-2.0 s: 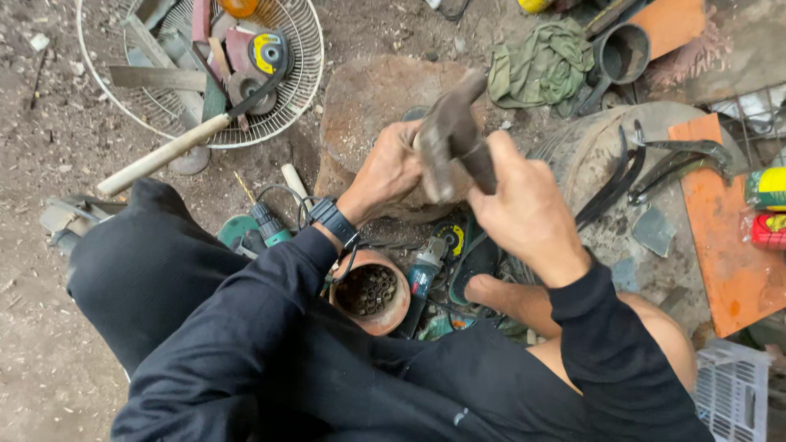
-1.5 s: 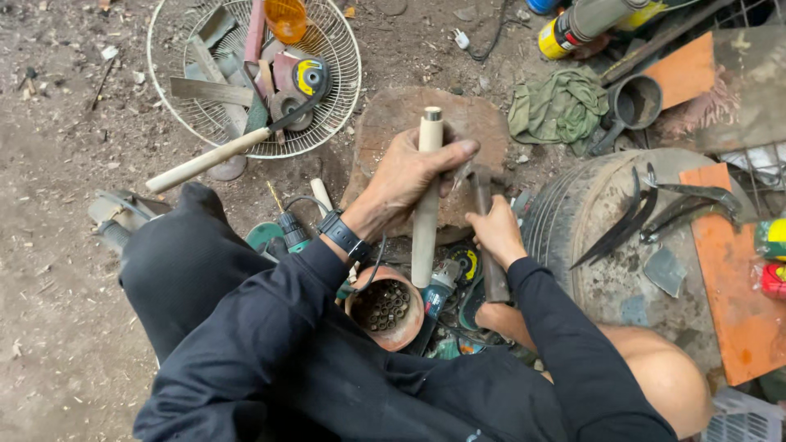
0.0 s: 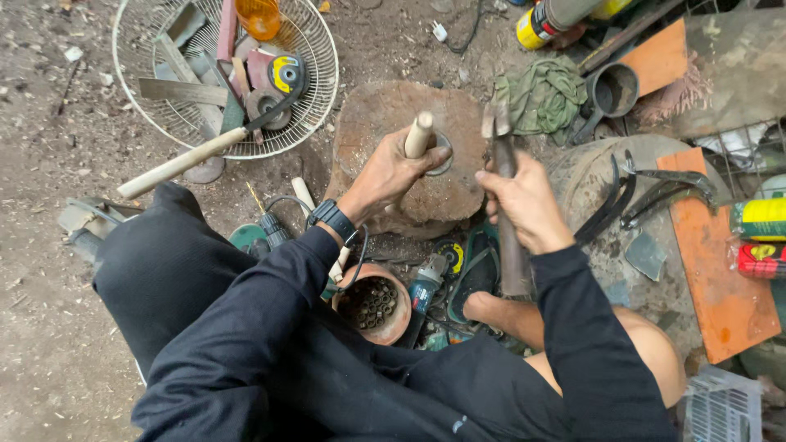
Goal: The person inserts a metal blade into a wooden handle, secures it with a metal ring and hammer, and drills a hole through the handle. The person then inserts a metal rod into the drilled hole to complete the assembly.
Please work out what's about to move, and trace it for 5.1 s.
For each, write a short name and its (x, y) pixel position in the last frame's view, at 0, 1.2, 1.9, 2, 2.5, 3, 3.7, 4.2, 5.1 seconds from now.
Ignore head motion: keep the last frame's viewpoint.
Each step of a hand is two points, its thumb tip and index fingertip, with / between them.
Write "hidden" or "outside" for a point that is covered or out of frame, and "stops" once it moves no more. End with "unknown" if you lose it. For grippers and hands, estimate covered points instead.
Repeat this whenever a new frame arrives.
claw hammer: (505, 178) (453, 204) stops
wooden handle with metal ferrule: (419, 138) (337, 129) (192, 139) (202, 143) (203, 117) (260, 64) (234, 57) (251, 53) (268, 59)
green electric drill: (276, 236) (276, 236) (296, 250) (296, 249) (320, 222) (454, 212) (407, 255) (405, 263) (405, 262)
left hand: (448, 148)/(441, 149) (337, 142)/(319, 98) (214, 137)/(204, 140) (206, 135)/(216, 139) (181, 100)/(204, 108) (237, 43)/(273, 57) (202, 38)/(243, 51) (241, 9)/(249, 22) (238, 9)/(246, 29)
right hand: (479, 176)/(488, 170) (387, 165)/(377, 162) (312, 269)/(309, 245) (313, 269)/(310, 247) (345, 263)/(337, 235) (426, 265)/(428, 236) (405, 312)/(396, 300) stops

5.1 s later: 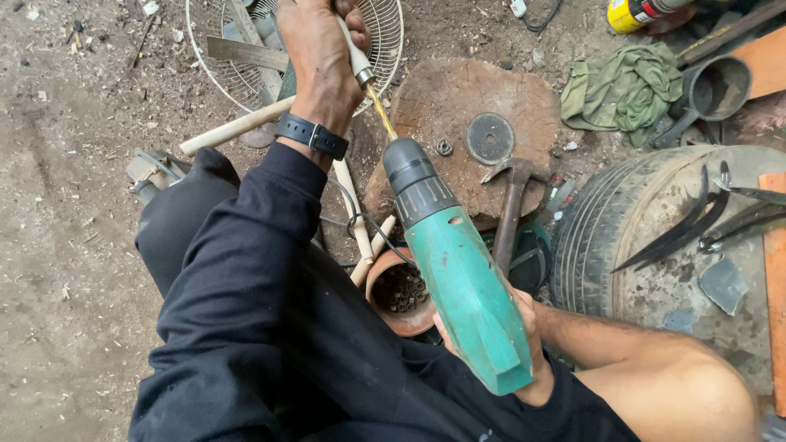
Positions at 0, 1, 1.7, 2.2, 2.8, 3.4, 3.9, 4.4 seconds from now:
wooden handle with metal ferrule: (344, 31) (338, 40) (342, 46) (343, 45) (354, 54) (341, 49) (345, 45) (360, 54)
green electric drill: (454, 264) (457, 268) (452, 264) (453, 262) (470, 265) (465, 259) (466, 261) (455, 260)
left hand: outside outside/(335, 3) (347, 4)/(340, 10) outside/(328, 3) (374, 9)/(359, 13) (350, 7)/(347, 14) outside/(349, 17) (374, 13)/(366, 19)
right hand: (448, 315)/(444, 300) (450, 321)/(451, 301) (441, 318)/(453, 282) (444, 329)/(450, 294) (461, 320)/(460, 300) (449, 314)/(454, 297) (451, 326)/(446, 309) (443, 314)/(440, 303)

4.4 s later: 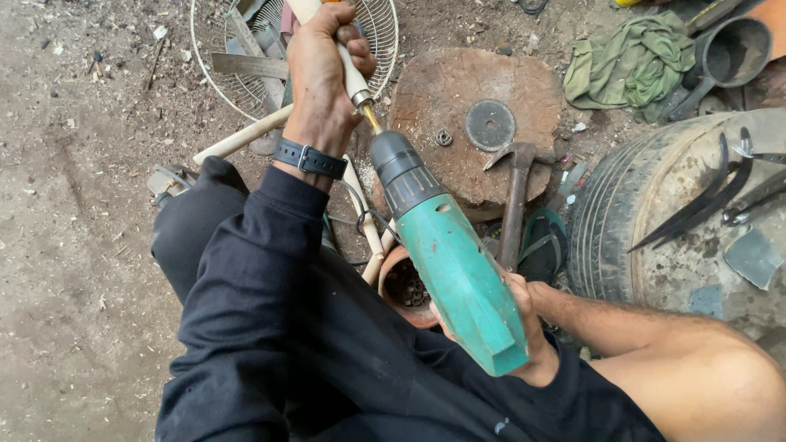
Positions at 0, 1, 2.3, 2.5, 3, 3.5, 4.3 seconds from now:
wooden handle with metal ferrule: (336, 49) (344, 53) (314, 36) (319, 37) (330, 52) stops
green electric drill: (448, 252) (466, 255) (495, 266) (489, 261) (477, 251) (472, 251) (481, 250)
left hand: (345, 5)/(338, 12) (360, 15)/(350, 25) outside/(311, 5) outside/(298, 1) (334, 3)/(315, 6) (323, 5)/(293, 5) (332, 9)/(318, 13)
right hand: (442, 306)/(437, 296) (454, 311)/(463, 298) (472, 320)/(462, 290) (467, 318)/(463, 292) (475, 308)/(459, 303) (456, 316)/(456, 289) (464, 309)/(460, 283)

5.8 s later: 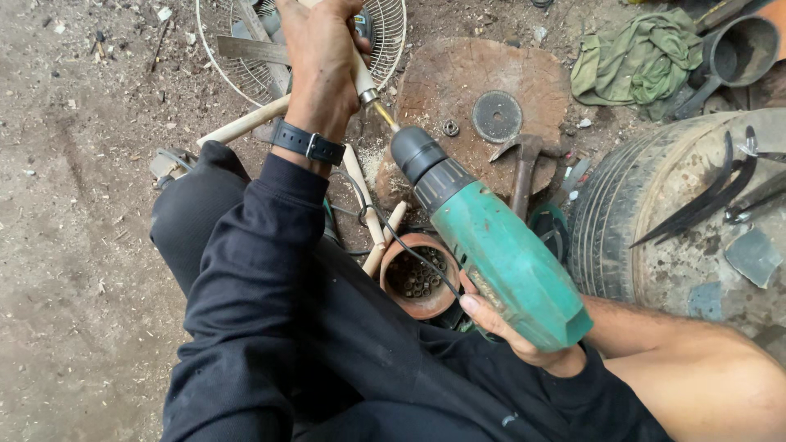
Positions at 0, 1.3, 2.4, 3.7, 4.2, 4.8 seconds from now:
wooden handle with metal ferrule: (349, 49) (426, 59) (395, 99) (340, 75) (330, 70) (310, 63)
green electric drill: (491, 238) (585, 204) (536, 214) (478, 258) (474, 256) (501, 253)
left hand: (351, 10)/outside (446, 97)/(440, 68) (387, 70)/(378, 73) (336, 20)/(299, 17) (311, 18)/(275, 20) (273, 14)/(282, 19)
right hand: (470, 301)/(469, 274) (535, 246)/(552, 207) (502, 257)/(509, 228) (478, 314)/(462, 304) (459, 316)/(458, 289) (479, 310)/(481, 267)

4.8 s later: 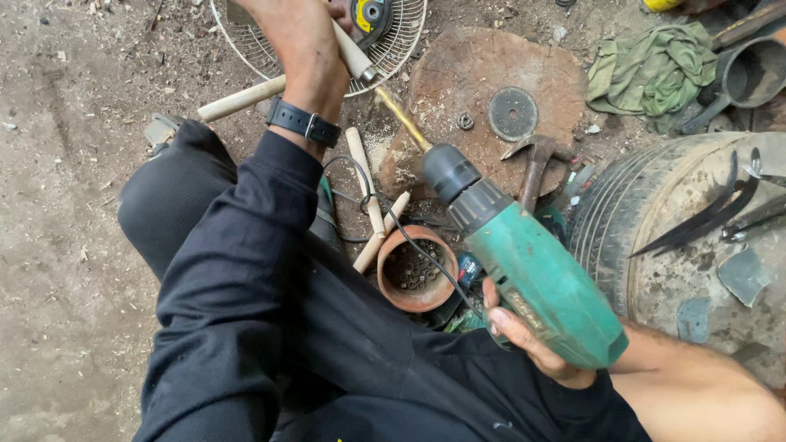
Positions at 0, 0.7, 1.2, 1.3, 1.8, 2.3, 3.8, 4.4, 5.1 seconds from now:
wooden handle with metal ferrule: (334, 33) (475, 63) (446, 63) (423, 68) (410, 168) (388, 133) (530, 186) (474, 154) (481, 109)
green electric drill: (524, 258) (582, 212) (548, 188) (527, 164) (479, 134) (488, 131) (470, 109) stops
long curved metal blade: (703, 216) (703, 216) (703, 216) (703, 216) (703, 216) (703, 216) (703, 216) (744, 232) (760, 240)
left hand: outside (483, 98)/(487, 50) (457, 72)/(438, 33) (435, 69)/(415, 38) (404, 140)/(413, 134) (376, 133)/(388, 102) (541, 212)/(536, 196) (528, 166)/(516, 123) (495, 140)/(482, 98)
right hand: (492, 312)/(498, 269) (534, 249)/(551, 222) (509, 237)/(537, 202) (502, 222)/(539, 172) (482, 185)/(507, 128) (486, 186)/(512, 132) (715, 216)/(713, 221) (709, 251)/(720, 260) (740, 253)/(739, 258)

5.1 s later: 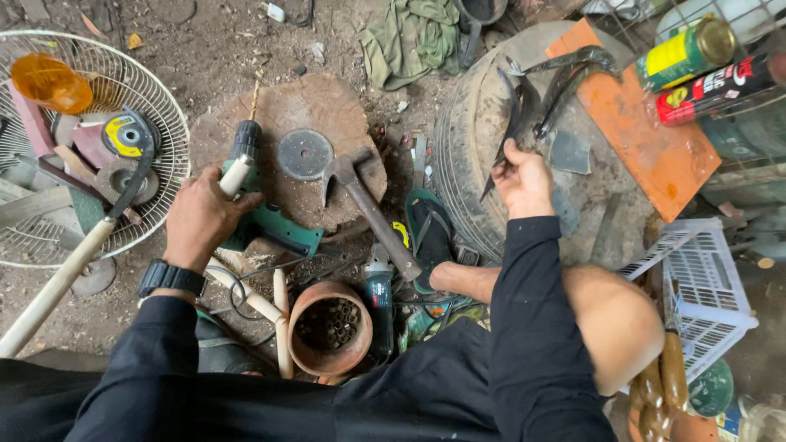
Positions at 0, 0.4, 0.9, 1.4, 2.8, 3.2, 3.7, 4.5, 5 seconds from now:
wooden handle with metal ferrule: (228, 184) (196, 173) (189, 254) (167, 270) (162, 293) (170, 279) (169, 294) (196, 293) (239, 201)
long curved metal blade: (511, 125) (577, 77) (338, 12) (323, 92) (379, 70) (378, 107) (367, 100) (318, 83) (319, 50)
left hand: (261, 200)/(225, 173) (238, 177)/(199, 160) (229, 247)/(218, 245) (226, 254)/(207, 248) (232, 260)/(208, 254) (232, 256)/(204, 263) (239, 259)/(219, 259) (259, 249)/(233, 251) (295, 192)/(285, 189)
right hand: (509, 141)/(512, 145) (524, 116)/(536, 117) (233, 218)/(226, 200) (199, 246)/(195, 230) (270, 144)/(268, 146) (275, 195)/(276, 197) (230, 235)/(238, 239) (239, 211)/(255, 209) (257, 158)/(277, 156)

